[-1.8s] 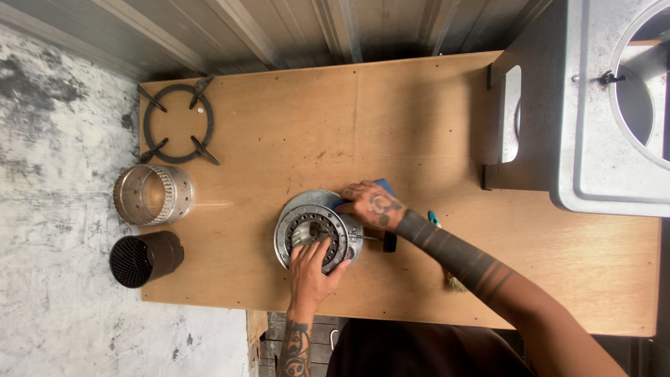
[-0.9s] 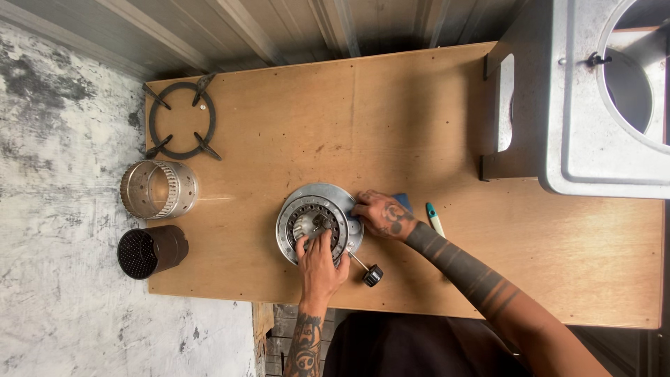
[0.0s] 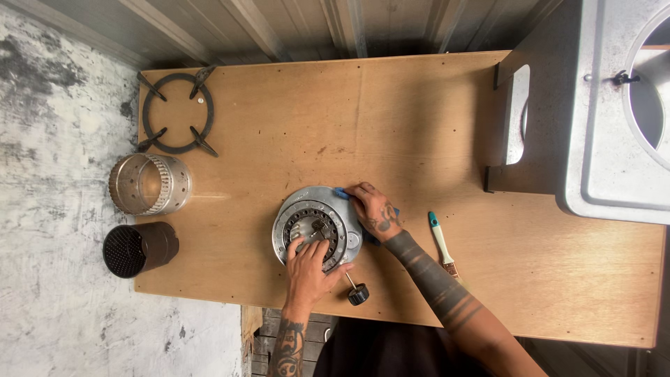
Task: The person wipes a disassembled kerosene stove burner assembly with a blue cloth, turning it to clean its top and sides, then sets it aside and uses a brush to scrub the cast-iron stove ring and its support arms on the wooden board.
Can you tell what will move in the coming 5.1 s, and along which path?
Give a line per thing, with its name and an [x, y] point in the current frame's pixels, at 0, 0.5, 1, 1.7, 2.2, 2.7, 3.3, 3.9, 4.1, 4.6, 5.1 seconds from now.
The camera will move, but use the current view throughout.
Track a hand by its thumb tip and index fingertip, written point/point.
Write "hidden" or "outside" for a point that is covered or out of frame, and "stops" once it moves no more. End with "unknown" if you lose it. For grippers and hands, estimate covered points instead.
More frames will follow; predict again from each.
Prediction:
round metal stove burner assembly: [316, 229] [320, 233] [317, 224] [315, 208] [311, 222] [255, 259] [141, 255] [190, 266] [160, 263] [217, 278] [196, 281]
blue cloth: [351, 198] [390, 210] [380, 201] [387, 194] [353, 183] [264, 268] outside outside outside [93, 357] [174, 376]
left hand: [350, 265]/[326, 243] [357, 247]/[327, 226] [347, 248]/[328, 225] [337, 243]/[322, 210] [331, 252]/[321, 230] [252, 293]/[247, 275] [85, 290]/[104, 258] [140, 285]/[158, 259] [111, 286]/[133, 264] [163, 290]/[179, 273] [141, 292]/[158, 270]
right hand: [353, 202]/[347, 190] [350, 213]/[341, 199] [338, 198]/[332, 185] [353, 200]/[341, 187] [332, 189]/[318, 173] [297, 296]/[269, 276] outside outside outside [120, 373]/[55, 369] [157, 349]/[153, 319]

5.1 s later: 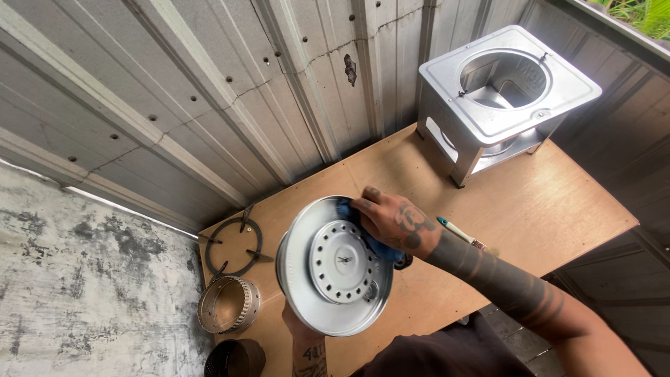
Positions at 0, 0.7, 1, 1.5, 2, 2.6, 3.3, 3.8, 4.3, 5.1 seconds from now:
round metal stove burner assembly: [335, 265] [304, 257] [316, 256] [327, 255] [336, 255] [361, 262] [351, 266] [348, 265] [325, 231] [325, 230]
blue cloth: [374, 237] [355, 245] [365, 243] [366, 303] [364, 292] [366, 255] [351, 229] [386, 227] [368, 224] [347, 273]
left hand: [304, 289]/[308, 271] [278, 295]/[284, 273] [290, 292]/[294, 272] [306, 280]/[317, 274] [309, 279]/[315, 267] [341, 280]/[342, 267] [338, 270]/[342, 264] [317, 267]/[323, 257] [294, 258]/[294, 246] [308, 256]/[315, 241]
right hand: [361, 220]/[353, 206] [364, 261]/[349, 257] [372, 260]/[362, 251] [373, 300]/[357, 300] [378, 308]/[363, 302] [366, 251]/[360, 237] [368, 243]/[347, 241] [375, 191]/[365, 206] [371, 209]/[361, 197] [355, 280]/[345, 268]

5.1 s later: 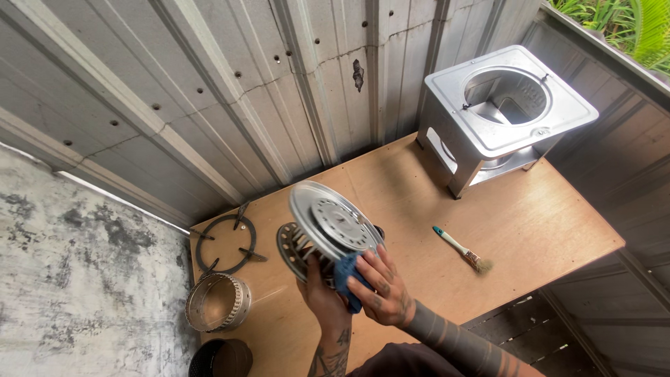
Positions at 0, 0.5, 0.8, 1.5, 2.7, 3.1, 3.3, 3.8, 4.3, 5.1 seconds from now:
round metal stove burner assembly: [327, 234] [344, 266] [320, 255] [303, 244] [385, 265] [351, 265] [354, 272] [353, 274] [348, 271] [349, 267]
blue cloth: [350, 278] [368, 211] [393, 225] [403, 240] [434, 219] [431, 227] [408, 247] [382, 264] [367, 246] [345, 307]
left hand: [308, 258]/[315, 244] [325, 274]/[331, 269] [291, 270]/[301, 259] [285, 263]/[295, 245] [362, 276]/[362, 263] [347, 281]/[355, 264] [351, 289]/[359, 281] [356, 292]/[361, 282] [341, 287]/[320, 269] [350, 294]/[313, 268]
right hand: [356, 285]/[349, 273] [382, 195]/[366, 195] [399, 210]/[384, 207] [413, 210]/[394, 219] [449, 196]/[431, 203] [438, 218]/[434, 208] [408, 244]/[410, 230] [378, 272]/[383, 252] [366, 249]/[367, 235] [352, 305]/[335, 296]

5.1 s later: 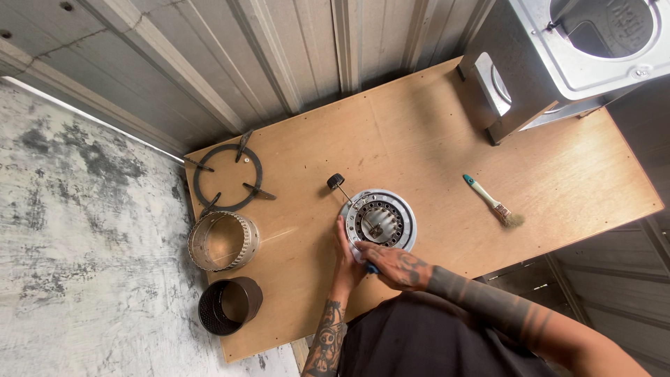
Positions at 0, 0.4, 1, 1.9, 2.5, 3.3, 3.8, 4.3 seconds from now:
blue cloth: [371, 266] [404, 229] [355, 247] [358, 250] [393, 197] [386, 197] [413, 243] [354, 246]
left hand: [376, 252]/[337, 221] [385, 261]/[344, 220] [386, 260]/[356, 221] [387, 258]/[358, 222] [389, 261]/[351, 220] [388, 263]/[343, 224] [388, 267]/[362, 229] [376, 263]/[350, 239]
right hand: [378, 264]/[360, 253] [409, 235]/[405, 236] [355, 255]/[351, 243] [361, 255]/[354, 247] [401, 207]/[400, 191] [385, 197]/[389, 195] [410, 266]/[420, 232] [361, 264]/[342, 249]

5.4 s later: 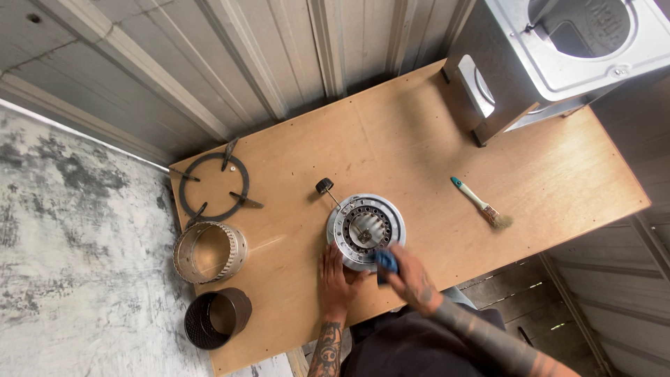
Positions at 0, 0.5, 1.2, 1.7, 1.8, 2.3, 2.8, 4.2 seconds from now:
blue cloth: [385, 263] [338, 246] [337, 217] [377, 249] [357, 256] [365, 252] [353, 218] [351, 260]
left hand: [368, 271]/[340, 247] [356, 263]/[336, 243] [370, 266]/[343, 243] [368, 267]/[341, 246] [367, 271]/[342, 245] [371, 269]/[343, 246] [370, 268]/[344, 244] [366, 266]/[346, 245]
right hand: [383, 267]/[381, 247] [342, 272]/[330, 247] [354, 229]/[336, 229] [384, 265]/[372, 249] [364, 270]/[356, 254] [378, 263]/[365, 250] [374, 226]/[359, 219] [369, 270]/[357, 260]

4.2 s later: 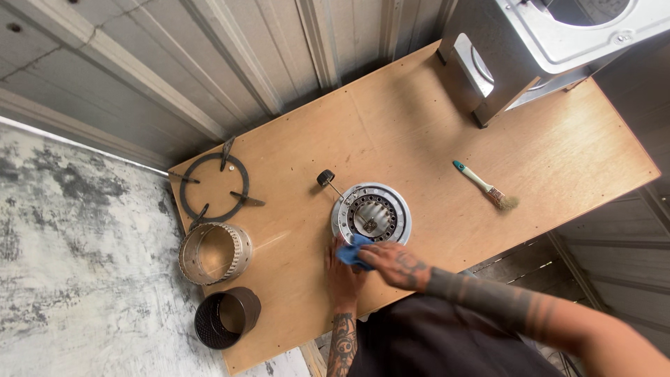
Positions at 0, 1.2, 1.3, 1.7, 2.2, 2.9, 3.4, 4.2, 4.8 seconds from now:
round metal stove burner assembly: [371, 218] [373, 214] [373, 218] [372, 216] [374, 216] [385, 208] [387, 195] [393, 184] [392, 192]
blue cloth: [354, 252] [357, 247] [348, 207] [369, 254] [352, 193] [420, 230] [421, 171] [428, 214] [408, 229]
left hand: [370, 257]/[349, 238] [374, 256]/[351, 235] [378, 257]/[350, 235] [370, 251]/[348, 233] [381, 254]/[352, 232] [394, 245]/[364, 226] [403, 228]/[366, 213] [427, 231]/[400, 215] [360, 210]/[373, 188]
right hand: [373, 261]/[360, 252] [377, 252]/[362, 239] [369, 226]/[355, 208] [386, 255]/[376, 251] [372, 201]/[356, 195] [427, 228]/[406, 216] [438, 194]/[417, 184] [442, 207]/[421, 199] [430, 225]/[410, 213]

